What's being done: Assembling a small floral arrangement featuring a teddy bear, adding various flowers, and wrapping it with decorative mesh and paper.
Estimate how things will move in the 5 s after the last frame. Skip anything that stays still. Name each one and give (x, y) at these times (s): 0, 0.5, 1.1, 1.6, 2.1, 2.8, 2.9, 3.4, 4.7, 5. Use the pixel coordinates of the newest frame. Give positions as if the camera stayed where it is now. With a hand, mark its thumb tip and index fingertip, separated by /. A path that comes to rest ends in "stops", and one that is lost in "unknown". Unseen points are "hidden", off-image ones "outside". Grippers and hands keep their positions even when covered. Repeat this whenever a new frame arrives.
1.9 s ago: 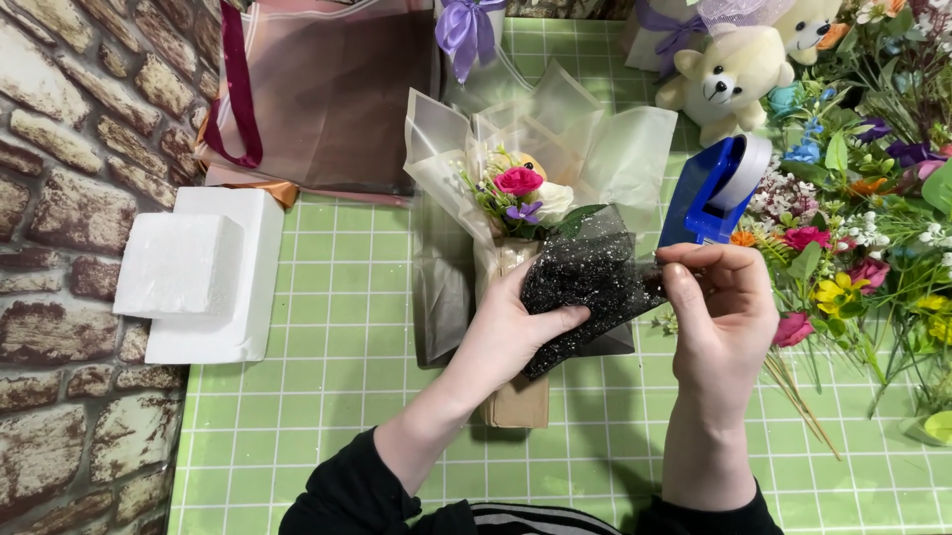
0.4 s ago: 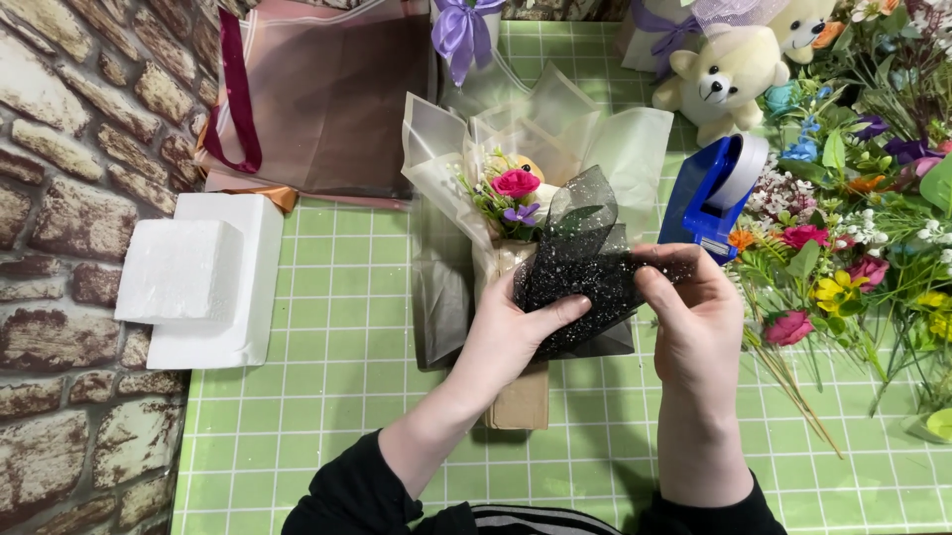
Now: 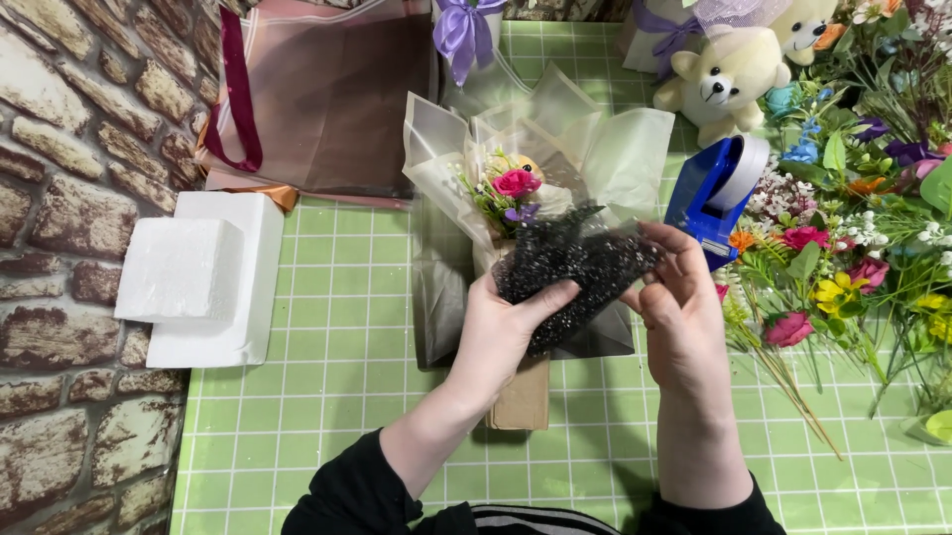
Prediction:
black glitter mesh: (573, 272) (548, 252) (543, 250) (512, 242) (538, 247) (548, 255) (588, 248) (563, 320) (532, 283) (530, 280)
left hand: (580, 283)/(556, 258) (562, 269)/(533, 244) (555, 264)/(526, 241) (534, 261)/(494, 228) (548, 268)/(523, 244) (563, 277)/(546, 262) (577, 279)/(546, 230) (480, 289)/(465, 259) (496, 275)/(457, 243) (486, 280)/(455, 249)
right hand: (640, 282)/(648, 228) (583, 283)/(597, 267) (580, 295)/(589, 266) (559, 291)/(571, 277) (545, 315)/(548, 295) (559, 297)/(569, 282) (593, 280)/(605, 274) (570, 344)/(570, 326) (539, 297)/(553, 303) (544, 295)/(557, 299)

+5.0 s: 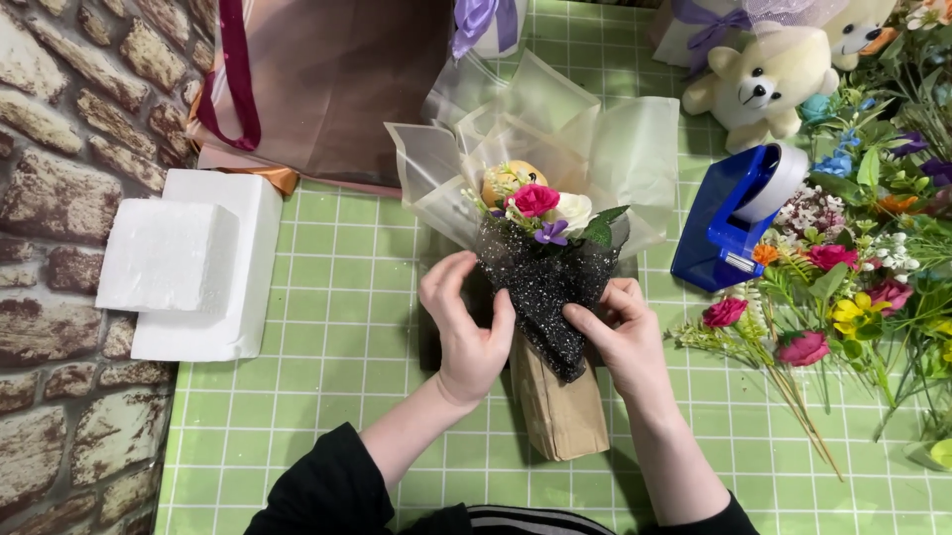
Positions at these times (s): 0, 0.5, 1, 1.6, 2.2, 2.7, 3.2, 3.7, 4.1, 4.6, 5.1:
black glitter mesh: (547, 291) (547, 281) (546, 279) (549, 276) (545, 275) (546, 275) (543, 247) (544, 246) (548, 276) stops
wrapped teddy bear bouquet: (541, 241) (541, 241) (541, 241) (541, 241) (541, 241) (541, 241) (538, 214) (540, 215) (545, 251) stops
left hand: (500, 289)/(470, 256) (571, 339)/(570, 301) (564, 334)/(563, 298) (569, 336)/(565, 298) (484, 272)/(471, 241) (484, 238)/(457, 217) (504, 276)/(476, 259) (550, 346)/(498, 280) (544, 362)/(539, 321) (562, 322)/(572, 284) (567, 334)/(569, 284)
right hand: (559, 307)/(573, 312) (566, 304)/(575, 300) (595, 266)/(603, 255) (613, 236)/(624, 242) (546, 336)/(546, 309) (536, 345)/(536, 308) (543, 308)/(541, 283) (546, 310)/(544, 284) (555, 334)/(550, 309) (585, 334)/(567, 303) (576, 314)/(601, 254)

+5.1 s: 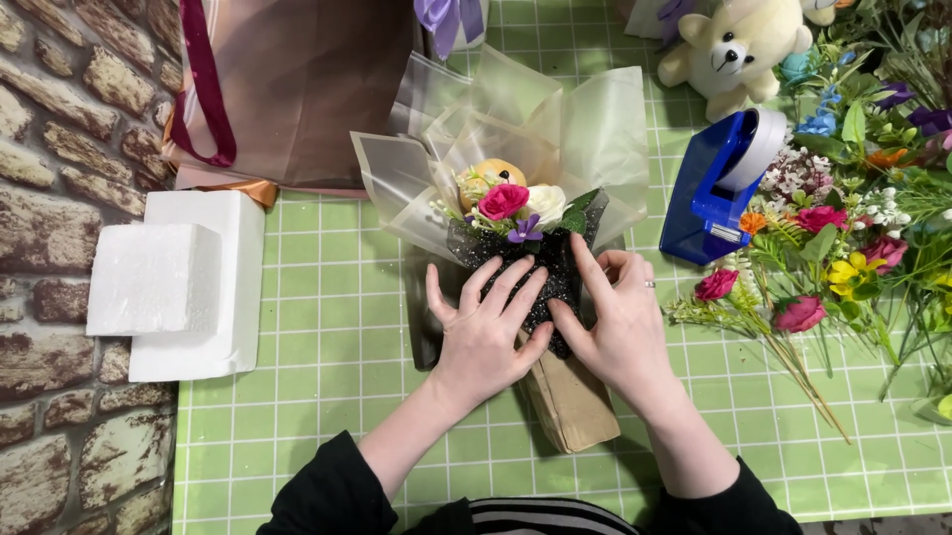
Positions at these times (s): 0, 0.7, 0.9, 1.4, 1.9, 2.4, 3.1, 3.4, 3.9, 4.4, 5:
strip of clear tape: hidden hidden hidden hidden hidden (741, 211) (742, 219) (740, 259) (711, 268) (707, 266) (658, 309)
left hand: (549, 320)/(546, 271) (481, 295)/(495, 283) (500, 306)/(523, 298) (528, 312)/(513, 295) (544, 323)/(544, 281) (557, 331)/(542, 280) stops
right hand: (557, 301)/(575, 238) (550, 304)/(575, 234) (550, 303)/(576, 234) (546, 305)/(573, 236) (551, 305)/(571, 234) (749, 225)/(749, 209) (759, 217)/(753, 225) (752, 266)/(745, 271) (693, 287)/(691, 295) (682, 281)/(683, 293) (678, 303)/(676, 314)

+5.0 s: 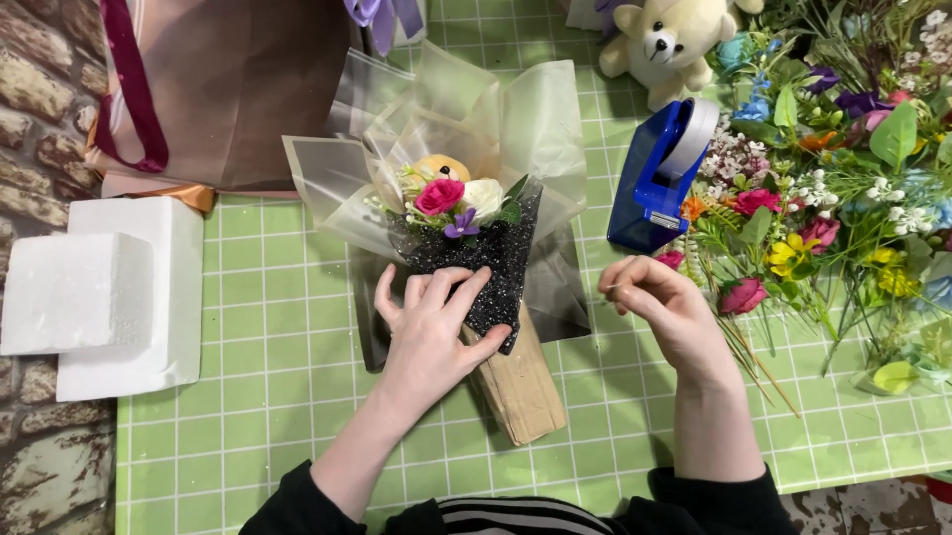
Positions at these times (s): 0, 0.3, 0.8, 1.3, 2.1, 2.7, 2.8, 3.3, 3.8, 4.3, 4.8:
strip of clear tape: (598, 296) (521, 291) (492, 279) (494, 279) (511, 279) (506, 279) (506, 279) (499, 274) stops
strip of clear tape: hidden hidden hidden hidden hidden hidden hidden hidden hidden (673, 204) (672, 238)
left hand: (503, 327)/(487, 271) (503, 328)/(468, 253) (506, 328)/(464, 254) (503, 327)/(479, 266) (502, 326)/(484, 273) (503, 325)/(486, 274) (504, 327)/(486, 274) (505, 329)/(489, 266) (505, 328)/(492, 263) (505, 331)/(488, 289) (503, 335)/(491, 298)
right hand: (617, 290)/(617, 300) (540, 284)/(549, 294) (517, 291)/(525, 298) (518, 296)/(521, 303) (549, 288)/(544, 281) (519, 293)/(524, 285) (519, 293)/(527, 286) (541, 231)/(553, 222) (568, 182)/(579, 188) (673, 204)/(676, 205) (680, 231)/(677, 237)

